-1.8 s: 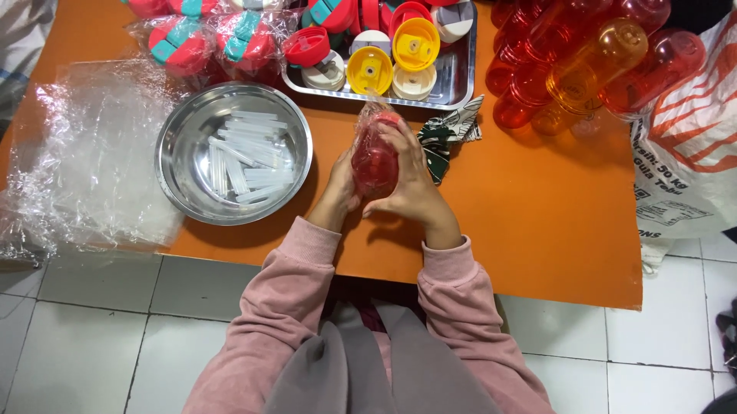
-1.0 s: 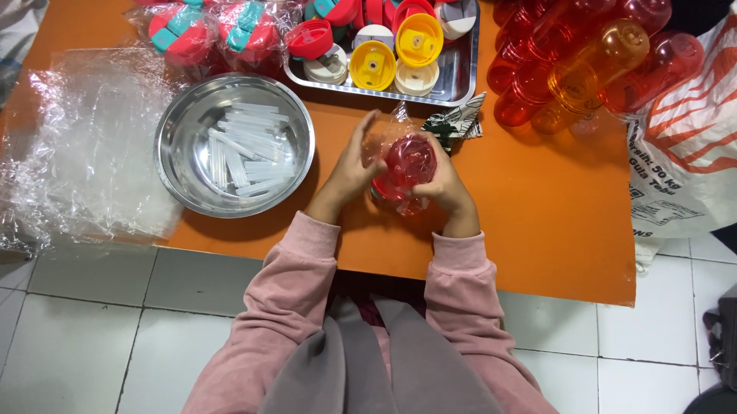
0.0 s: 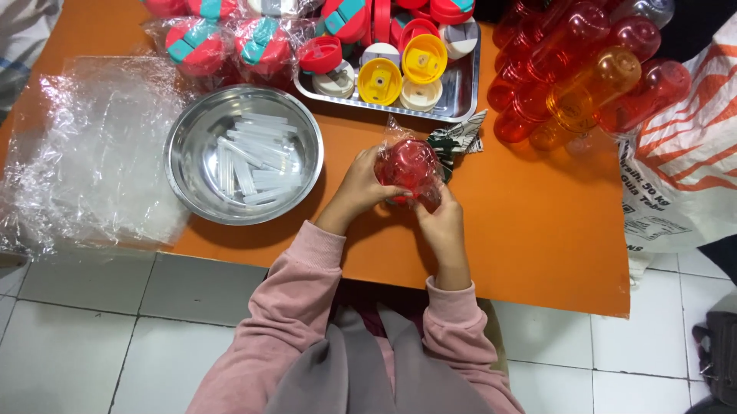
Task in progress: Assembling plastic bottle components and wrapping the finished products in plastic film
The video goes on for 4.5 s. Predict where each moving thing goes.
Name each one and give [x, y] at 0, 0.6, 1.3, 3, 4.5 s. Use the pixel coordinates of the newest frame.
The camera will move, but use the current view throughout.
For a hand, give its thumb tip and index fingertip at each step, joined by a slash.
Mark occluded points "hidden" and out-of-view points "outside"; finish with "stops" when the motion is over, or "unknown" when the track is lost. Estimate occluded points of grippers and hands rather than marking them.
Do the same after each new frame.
red bottle wrapped in clear plastic: [408, 170] [403, 146] outside outside outside
left hand: [411, 198]/[394, 148] [406, 180]/[382, 123] [249, 15]/outside outside outside
right hand: [403, 199]/[425, 175] [400, 178]/[427, 158] [246, 22]/outside outside [337, 19]/outside

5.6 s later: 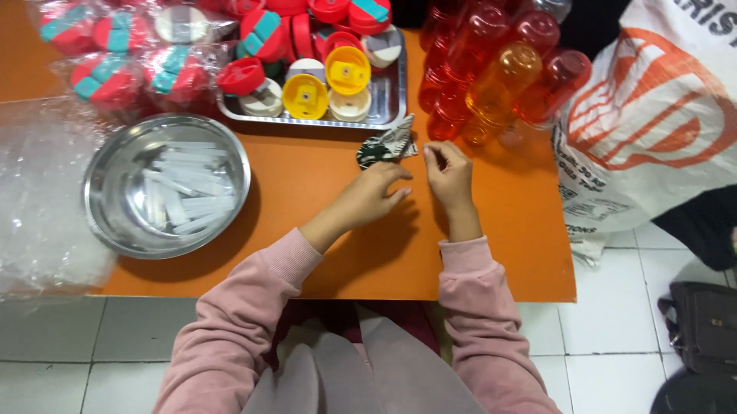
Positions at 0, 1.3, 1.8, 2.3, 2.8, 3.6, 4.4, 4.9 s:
translucent amber bottle: [503, 84] [500, 82] [515, 94] [423, 130] [319, 132] [331, 141] [328, 142] [342, 146]
dark green and white patterned cloth: [386, 146] [386, 146] [386, 146] [386, 146] [379, 152] [374, 160] [340, 155] [346, 156]
left hand: [407, 192]/[412, 179] [495, 115]/[473, 78] [482, 120]/[478, 78] [392, 134]/[385, 105] [291, 130]/[321, 105] [298, 128]/[333, 114] [301, 133]/[322, 131] [314, 136]/[329, 138]
right hand: [425, 149]/[421, 147] [485, 132]/[513, 108] [496, 130]/[551, 113] [409, 163]/[452, 128] [354, 184]/[383, 136] [366, 153]/[375, 151] [330, 171]/[328, 150] [335, 162]/[332, 148]

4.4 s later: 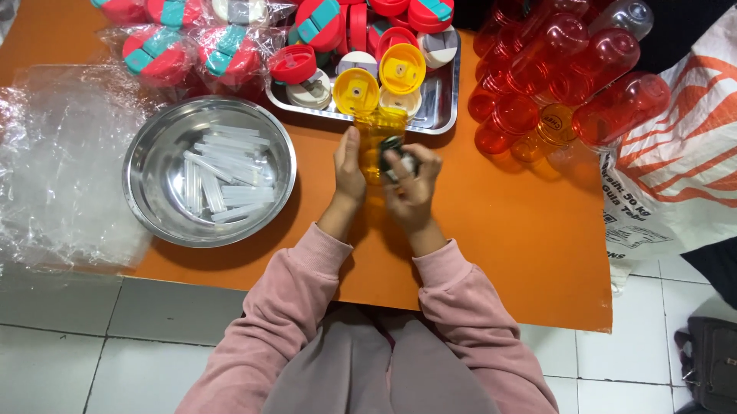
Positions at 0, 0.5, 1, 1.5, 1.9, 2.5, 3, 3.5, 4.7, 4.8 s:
translucent amber bottle: [380, 144] [394, 149] [388, 151] [389, 149] [361, 138] [372, 141] [357, 148] [372, 148] [393, 147] [399, 149]
dark green and white patterned cloth: [396, 160] [402, 162] [411, 155] [398, 163] [384, 169] [378, 175] [379, 178] [401, 166] [395, 166] [412, 163]
left hand: [354, 131]/[374, 131] [367, 136]/[380, 139] [365, 134]/[379, 128] [363, 138]/[379, 134] [334, 126]/[362, 113] [353, 133]/[375, 115] [323, 136]/[367, 122] [343, 137]/[373, 117] [372, 143]/[390, 134] [381, 141]/[402, 131]
right hand: [383, 176]/[385, 154] [389, 167]/[390, 153] [406, 158]/[408, 143] [391, 168]/[391, 157] [381, 176]/[379, 164] [374, 183]/[370, 175] [372, 187]/[368, 179] [403, 173]/[399, 159] [384, 174]/[385, 164] [404, 170]/[406, 157]

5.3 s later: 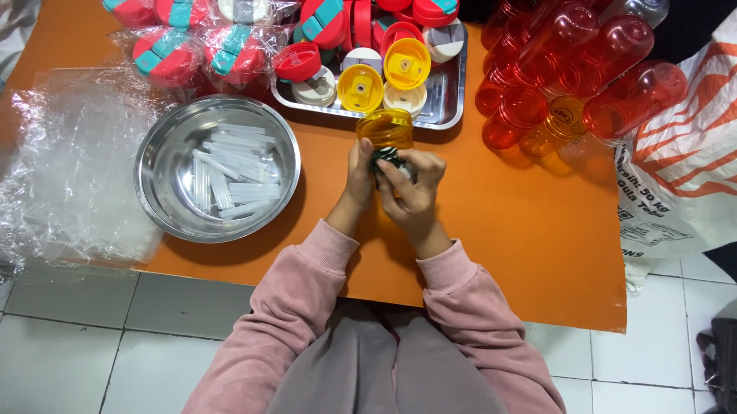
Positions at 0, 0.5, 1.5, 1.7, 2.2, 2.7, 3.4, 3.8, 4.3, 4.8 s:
translucent amber bottle: [385, 143] [383, 144] [392, 154] [368, 149] [367, 150] [382, 155] [391, 151] [387, 156] stops
dark green and white patterned cloth: [389, 163] [386, 166] [408, 164] [389, 168] [395, 171] [404, 169] [400, 160] [423, 147] [420, 157] [425, 154]
left hand: [368, 135]/[386, 119] [360, 137]/[383, 119] [368, 139]/[393, 122] [337, 132]/[378, 118] [324, 131]/[384, 121] [346, 132]/[398, 122] [373, 136]/[390, 123] [362, 133]/[389, 123] [374, 138]/[391, 127] [374, 138]/[391, 131]
right hand: [383, 169]/[382, 160] [381, 174]/[380, 164] [404, 172]/[400, 156] [385, 176]/[382, 162] [396, 178]/[394, 160] [406, 173]/[401, 156] [396, 162]/[391, 152] [430, 148]/[425, 134] [432, 153]/[419, 142] [435, 149]/[418, 140]

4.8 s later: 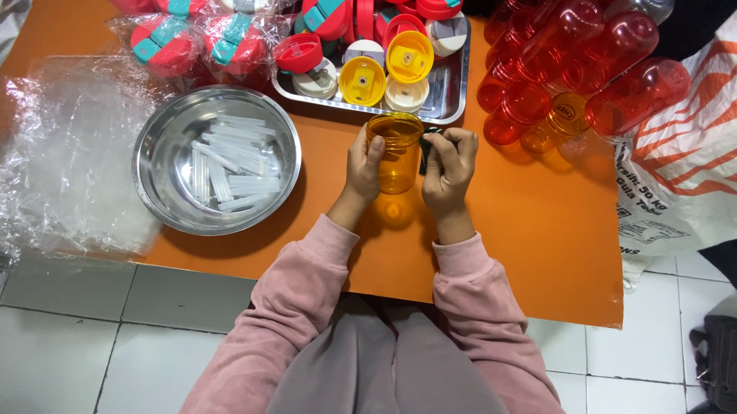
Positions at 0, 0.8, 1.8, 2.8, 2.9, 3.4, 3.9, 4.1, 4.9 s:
dark green and white patterned cloth: [428, 149] [405, 159] [431, 147] [422, 158] [427, 158] [412, 157] [415, 159] [407, 158] [424, 156]
left hand: [377, 133]/[393, 125] [361, 148]/[385, 119] [362, 133]/[396, 112] [372, 134]/[400, 119] [366, 140]/[404, 120] [352, 123]/[383, 105] [364, 136]/[389, 112] [376, 139]/[383, 111] [359, 132]/[397, 111]
right hand: [439, 144]/[422, 135] [406, 159]/[391, 150] [443, 143]/[430, 129] [432, 153]/[420, 139] [441, 148]/[428, 134] [408, 154]/[410, 140] [415, 154]/[411, 138] [404, 156]/[398, 145] [428, 147]/[425, 137]

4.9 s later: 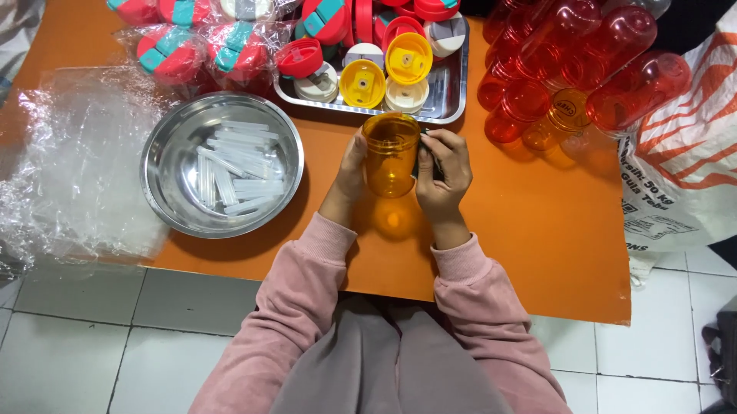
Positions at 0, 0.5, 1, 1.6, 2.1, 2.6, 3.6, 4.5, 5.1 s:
translucent amber bottle: [390, 154] [387, 150] [384, 137] [379, 150] [366, 141] [368, 150] [359, 124] [370, 136] [363, 137]
dark green and white patterned cloth: [423, 154] [411, 155] [397, 149] [396, 155] [383, 160] [398, 158] [374, 193] [398, 160] [387, 162]
left hand: [359, 132]/[396, 111] [364, 135]/[384, 107] [368, 131]/[369, 102] [365, 134]/[374, 113] [330, 126]/[350, 108] [329, 125]/[384, 109] [315, 124]/[352, 99] [330, 110]/[363, 101] [325, 111]/[362, 106]
right hand: [426, 145]/[423, 135] [409, 150]/[409, 139] [393, 158]/[383, 150] [393, 157]/[388, 148] [377, 169]/[372, 159] [404, 160]/[396, 146] [378, 167]/[373, 154] [398, 166]/[390, 148] [389, 171]/[373, 156]

